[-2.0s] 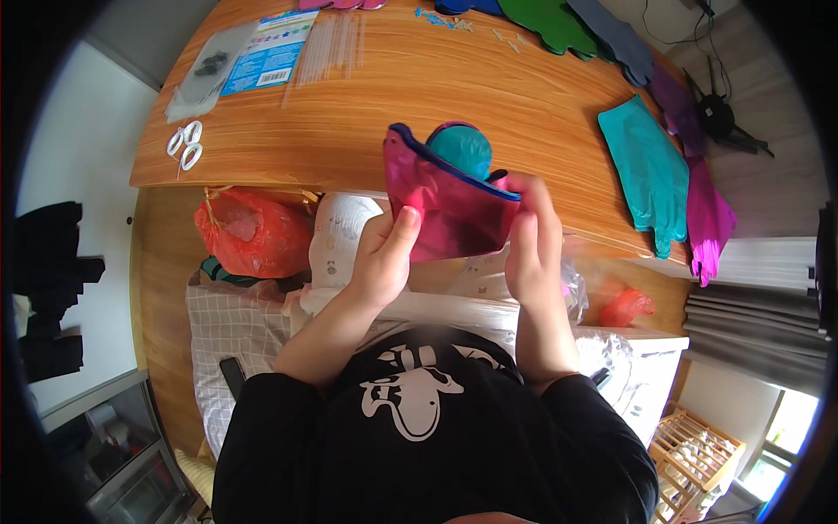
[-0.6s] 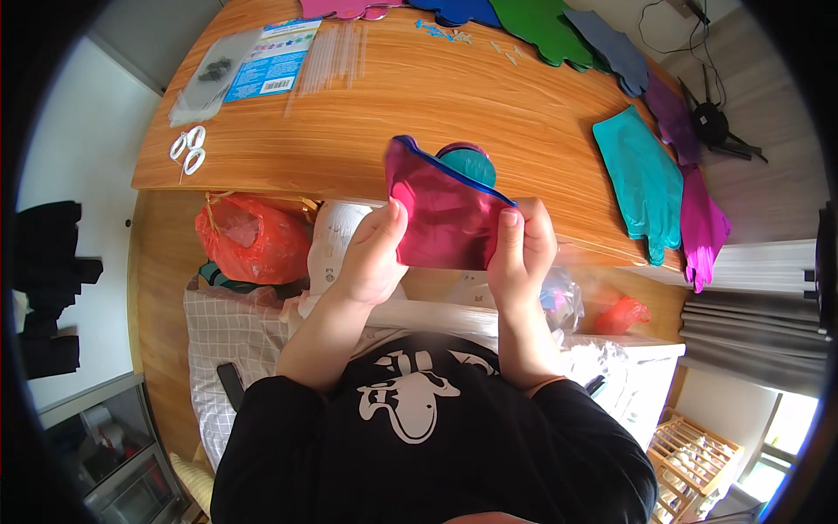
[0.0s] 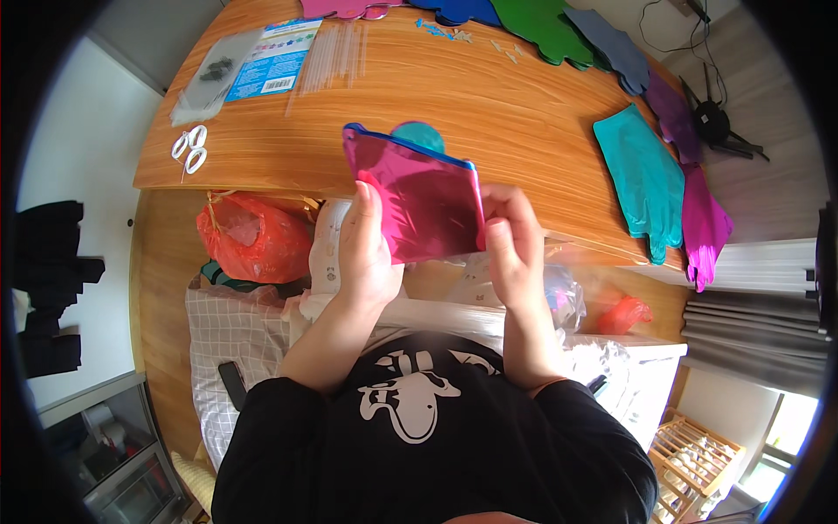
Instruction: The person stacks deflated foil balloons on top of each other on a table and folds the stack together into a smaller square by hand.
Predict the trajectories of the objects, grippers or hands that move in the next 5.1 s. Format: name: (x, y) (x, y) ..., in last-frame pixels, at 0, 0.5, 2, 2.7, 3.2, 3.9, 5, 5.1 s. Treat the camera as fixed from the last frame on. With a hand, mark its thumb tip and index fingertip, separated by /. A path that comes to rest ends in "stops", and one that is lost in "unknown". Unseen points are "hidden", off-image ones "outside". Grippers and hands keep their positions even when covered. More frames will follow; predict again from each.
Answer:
pink stack of foil balloons: (422, 200) (405, 189) (467, 207) (458, 266) (459, 271) (474, 266) (468, 247) (470, 245)
left hand: (352, 181)/(401, 158) (328, 178)/(385, 145) (412, 199)/(413, 170) (403, 211)/(414, 204) (400, 212)/(414, 205) (429, 211)/(443, 212) (452, 235)/(456, 200) (467, 240)/(466, 201)
right hand: (478, 211)/(473, 199) (471, 240)/(468, 232) (506, 223)/(503, 191) (523, 239)/(517, 221) (529, 243)/(522, 239) (524, 242)/(513, 233) (509, 239)/(507, 202) (502, 241)/(503, 210)

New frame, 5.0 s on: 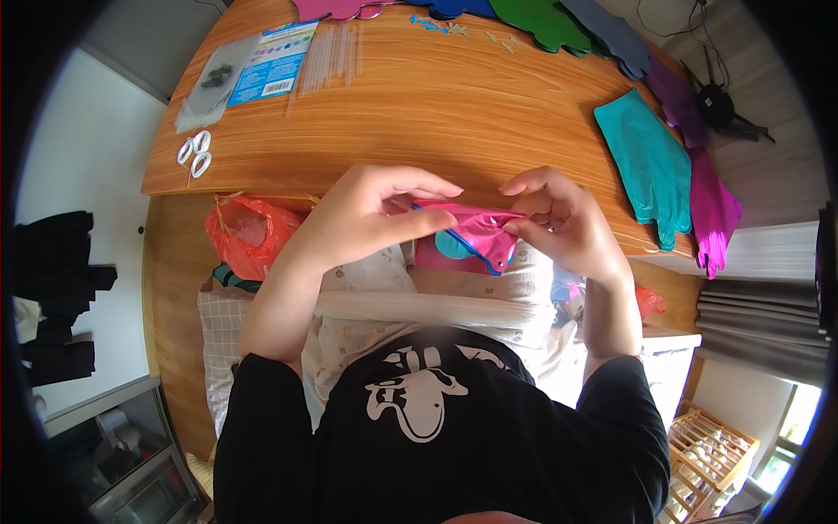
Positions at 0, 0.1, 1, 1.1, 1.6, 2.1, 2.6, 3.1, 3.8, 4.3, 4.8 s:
pink stack of foil balloons: (469, 238) (470, 236) (479, 164) (481, 162) (481, 160) (482, 170) (480, 169) (478, 168) (478, 175) (479, 175) (472, 172)
left hand: (450, 227)/(454, 192) (465, 231)/(465, 192) (441, 193)/(463, 176) (439, 195)/(462, 179) (433, 183)/(454, 173) (481, 185)/(494, 142) (506, 233)/(519, 157) (495, 201)/(524, 151) (487, 208)/(527, 163) (484, 213)/(526, 162) (464, 93)/(477, 81)
right hand: (510, 229)/(506, 191) (503, 231)/(502, 200) (521, 219)/(495, 200) (520, 219)/(496, 197) (521, 216)/(503, 193) (522, 216)/(500, 196) (511, 221)/(519, 192) (508, 227)/(518, 197) (527, 230)/(529, 200) (507, 235)/(509, 207) (498, 226)/(486, 202)

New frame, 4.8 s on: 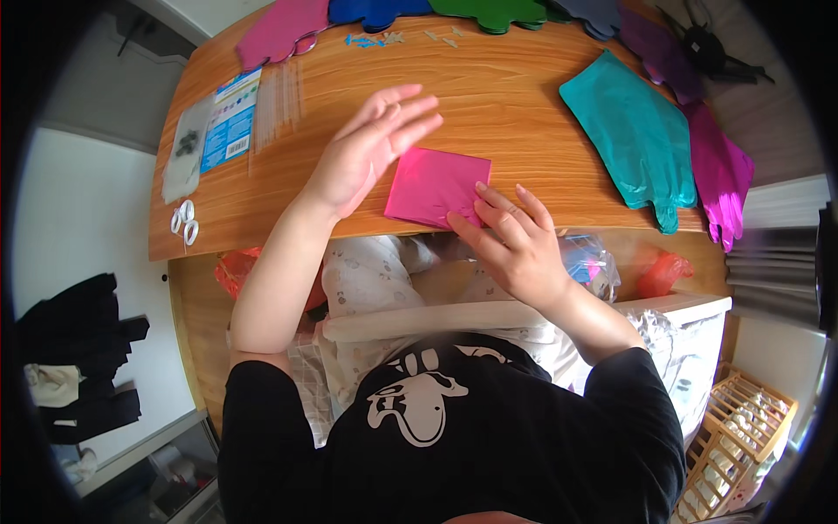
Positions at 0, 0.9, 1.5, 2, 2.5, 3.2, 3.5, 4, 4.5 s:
pink stack of foil balloons: (437, 189) (439, 185) (434, 185) (429, 187) (435, 185) (437, 187) (411, 215) (329, 218) (331, 166)
left hand: (401, 115)/(421, 92) (388, 213)/(375, 207) (386, 210)/(372, 209) (377, 217)/(359, 212) (440, 270)/(442, 205) (430, 286)/(399, 236) (412, 251)/(415, 232) (337, 246)/(324, 213) (287, 193)/(284, 178)

